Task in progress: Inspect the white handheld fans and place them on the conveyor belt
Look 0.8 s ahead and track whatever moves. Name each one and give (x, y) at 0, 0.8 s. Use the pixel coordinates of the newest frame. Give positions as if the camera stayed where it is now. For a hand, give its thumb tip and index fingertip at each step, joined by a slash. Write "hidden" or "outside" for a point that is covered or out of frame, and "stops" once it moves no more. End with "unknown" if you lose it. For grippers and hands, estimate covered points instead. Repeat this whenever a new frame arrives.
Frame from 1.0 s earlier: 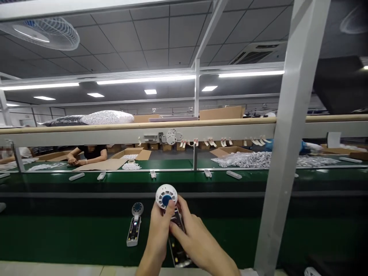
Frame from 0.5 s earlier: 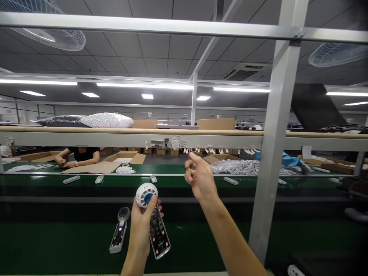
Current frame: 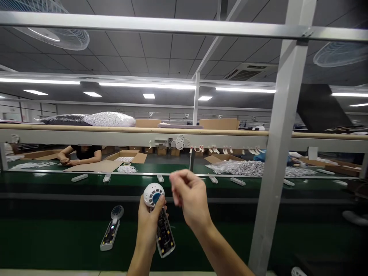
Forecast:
right hand: (170, 176)/(171, 181) (168, 248)/(179, 255)

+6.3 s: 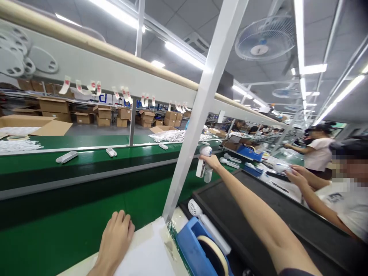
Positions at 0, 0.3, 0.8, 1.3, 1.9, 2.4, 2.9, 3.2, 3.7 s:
white handheld fan: (202, 163) (228, 165) (144, 221) (61, 204) outside outside outside outside outside
white handheld fan: (208, 170) (235, 166) (159, 225) (80, 208) outside (85, 163) (100, 187) (102, 182) (103, 187)
left hand: (130, 220)/(129, 225) (131, 220)/(131, 226) (157, 275)/(133, 206) (60, 209)/(68, 193) outside unknown
right hand: (203, 154)/(204, 156) (219, 158)/(222, 160) (124, 223)/(133, 217) unknown

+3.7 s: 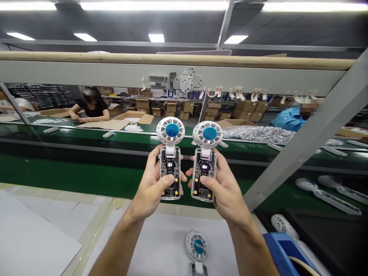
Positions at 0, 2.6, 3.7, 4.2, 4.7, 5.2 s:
white handheld fan: hidden hidden (156, 177) (144, 195) stops
white handheld fan: (205, 162) (206, 166) (175, 179) stops
white handheld fan: hidden (266, 190) (266, 190) (266, 190) (266, 190) (219, 196)
right hand: (200, 172)/(206, 146) (194, 159)/(196, 160) (193, 170)/(195, 173) (196, 172)/(195, 173) (206, 171)/(211, 164) (206, 177)/(212, 171)

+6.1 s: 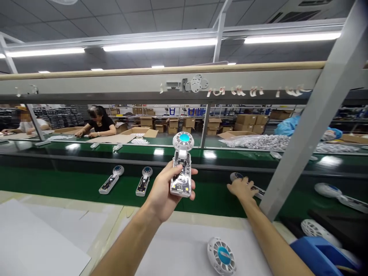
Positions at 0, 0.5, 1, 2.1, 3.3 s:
white handheld fan: (182, 165) (172, 161) (172, 160) (178, 157) (182, 159)
white handheld fan: (246, 185) (241, 186) (225, 183) (209, 157) (209, 160)
left hand: (183, 164)/(188, 161) (174, 158)/(181, 163) (171, 157)/(181, 162) (182, 166)/(170, 146) (186, 174)/(174, 148)
right hand: (231, 184)/(238, 178) (234, 186)/(241, 182) (217, 176)/(219, 180) (206, 170)/(209, 140) (210, 179)/(208, 141)

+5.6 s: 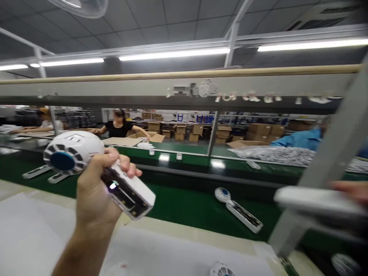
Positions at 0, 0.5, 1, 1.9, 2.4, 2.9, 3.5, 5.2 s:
white handheld fan: (102, 173) (173, 191) (159, 188) (106, 185) stops
white handheld fan: hidden (224, 199) (144, 193) stops
white handheld fan: (237, 209) (237, 209) (220, 206) (205, 172) (212, 168) (210, 169) (203, 175) hidden
left hand: (125, 155)/(118, 159) (172, 182)/(165, 179) (153, 188)/(151, 183) (171, 198)/(175, 194) (170, 198)/(176, 194) (170, 198)/(177, 195) (176, 168)/(177, 167) unknown

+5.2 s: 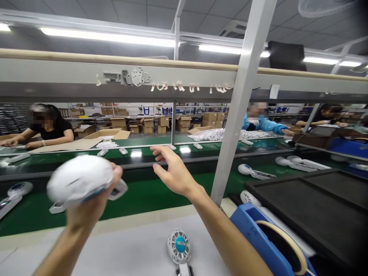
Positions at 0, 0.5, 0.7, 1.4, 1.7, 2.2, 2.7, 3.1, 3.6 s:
white handheld fan: hidden (125, 187) (120, 192) (98, 194) stops
white handheld fan: (255, 172) (255, 172) (255, 172) (255, 172) (255, 172) (255, 172) (255, 172) (255, 172) (180, 183)
right hand: (157, 164)/(150, 149) (167, 162)/(160, 156) (169, 165)/(164, 160) (173, 171)/(173, 173) (171, 172)/(173, 175) (171, 173)/(173, 176) (171, 173)/(173, 176) (184, 166)/(185, 160) (179, 180)/(177, 171)

